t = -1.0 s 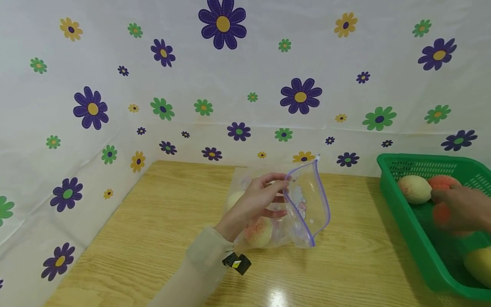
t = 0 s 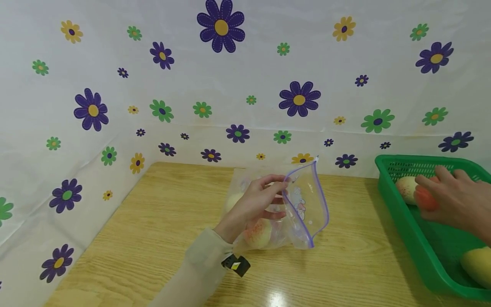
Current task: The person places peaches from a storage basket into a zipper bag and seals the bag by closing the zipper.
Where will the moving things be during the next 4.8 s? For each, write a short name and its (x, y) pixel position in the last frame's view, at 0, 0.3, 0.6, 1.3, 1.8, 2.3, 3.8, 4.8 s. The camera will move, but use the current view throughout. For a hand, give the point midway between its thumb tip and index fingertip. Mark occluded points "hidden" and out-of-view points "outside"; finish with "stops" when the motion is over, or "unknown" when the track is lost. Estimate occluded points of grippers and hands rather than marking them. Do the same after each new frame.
clear zipper bag with purple zip: (284, 208) (284, 209) (284, 212) (282, 213) (278, 209) (275, 207) (283, 212) (282, 218)
red-orange peach: (431, 196) (417, 191) (395, 189) (324, 202) (306, 193) hidden hidden hidden
left hand: (278, 180) (281, 181) (286, 185) (288, 187) (282, 178) (268, 167) (290, 186) (297, 196)
right hand: (404, 194) (391, 192) (373, 194) (307, 203) (289, 193) (286, 189) (380, 180) (392, 187)

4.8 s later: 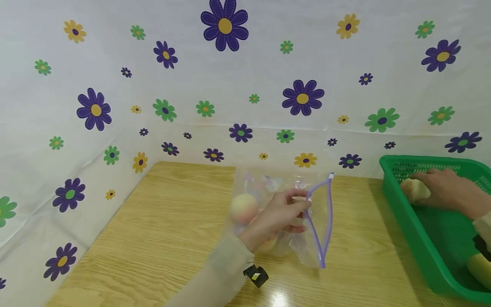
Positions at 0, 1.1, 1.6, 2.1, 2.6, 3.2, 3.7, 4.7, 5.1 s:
pale yellow peach with pink blush: (415, 191) (420, 199) (421, 202) (421, 202) (425, 197) (427, 193) stops
right hand: (397, 188) (400, 197) (397, 200) (399, 199) (402, 196) (407, 196) (411, 196) stops

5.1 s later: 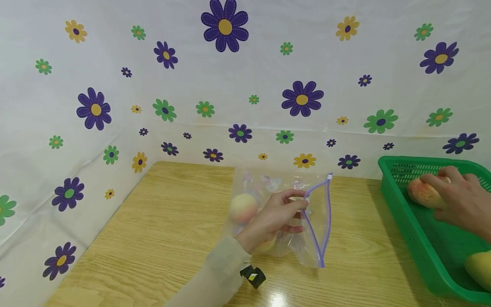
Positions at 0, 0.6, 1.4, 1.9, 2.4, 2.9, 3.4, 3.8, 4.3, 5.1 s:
pale yellow peach with pink blush: (426, 192) (426, 192) (426, 190) (423, 189) (415, 189) (408, 189) (395, 189) (389, 191) (383, 193) (371, 197)
right hand: (410, 195) (411, 193) (407, 192) (404, 191) (394, 194) (388, 194) (376, 198) (370, 200) (363, 203) (350, 203)

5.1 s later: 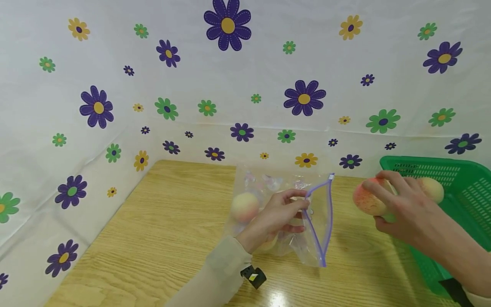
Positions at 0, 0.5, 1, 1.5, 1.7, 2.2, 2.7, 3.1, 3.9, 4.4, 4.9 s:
clear zipper bag with purple zip: (285, 217) (284, 216) (284, 216) (284, 215) (284, 215) (283, 214) (282, 211) (278, 207) (282, 205) (284, 204) (288, 193)
pale yellow peach with pink blush: (373, 197) (364, 200) (352, 202) (342, 205) (339, 206) (329, 208) (319, 209) (312, 209) (308, 213) (308, 213) (298, 204)
left hand: (299, 195) (299, 195) (297, 195) (297, 193) (297, 193) (295, 191) (289, 180) (282, 170) (276, 166) (275, 165) (272, 151)
right hand: (352, 203) (344, 205) (332, 205) (323, 208) (320, 208) (310, 211) (300, 210) (294, 208) (313, 202) (312, 204) (316, 175)

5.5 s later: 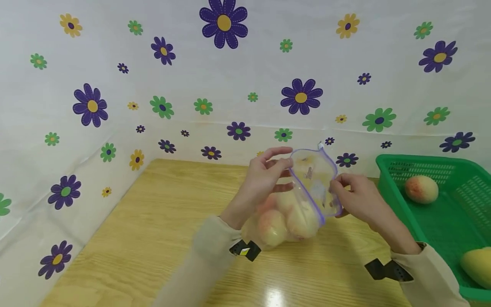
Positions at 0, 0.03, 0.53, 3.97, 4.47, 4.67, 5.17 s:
clear zipper bag with purple zip: (294, 200) (296, 201) (308, 214) (313, 222) (313, 222) (314, 222) (315, 218)
pale yellow peach with pink blush: (302, 220) (303, 221) (310, 232) (313, 237) stops
red and yellow peach: (421, 189) (421, 189) (421, 189) hidden hidden hidden (428, 177)
left hand: (283, 155) (285, 157) (301, 180) (317, 196) (318, 196) (318, 195) (319, 191)
right hand: (317, 185) (318, 187) (335, 205) unknown

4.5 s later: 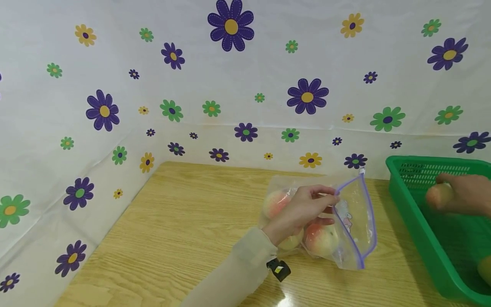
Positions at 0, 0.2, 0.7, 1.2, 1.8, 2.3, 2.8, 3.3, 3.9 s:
red and yellow peach: hidden hidden (439, 173) (433, 171) (411, 176) (384, 183) (362, 190) (348, 195) (341, 197)
left hand: (326, 194) (327, 193) (328, 190) (327, 190) (325, 191) (325, 189) (323, 186) (321, 183) (317, 179)

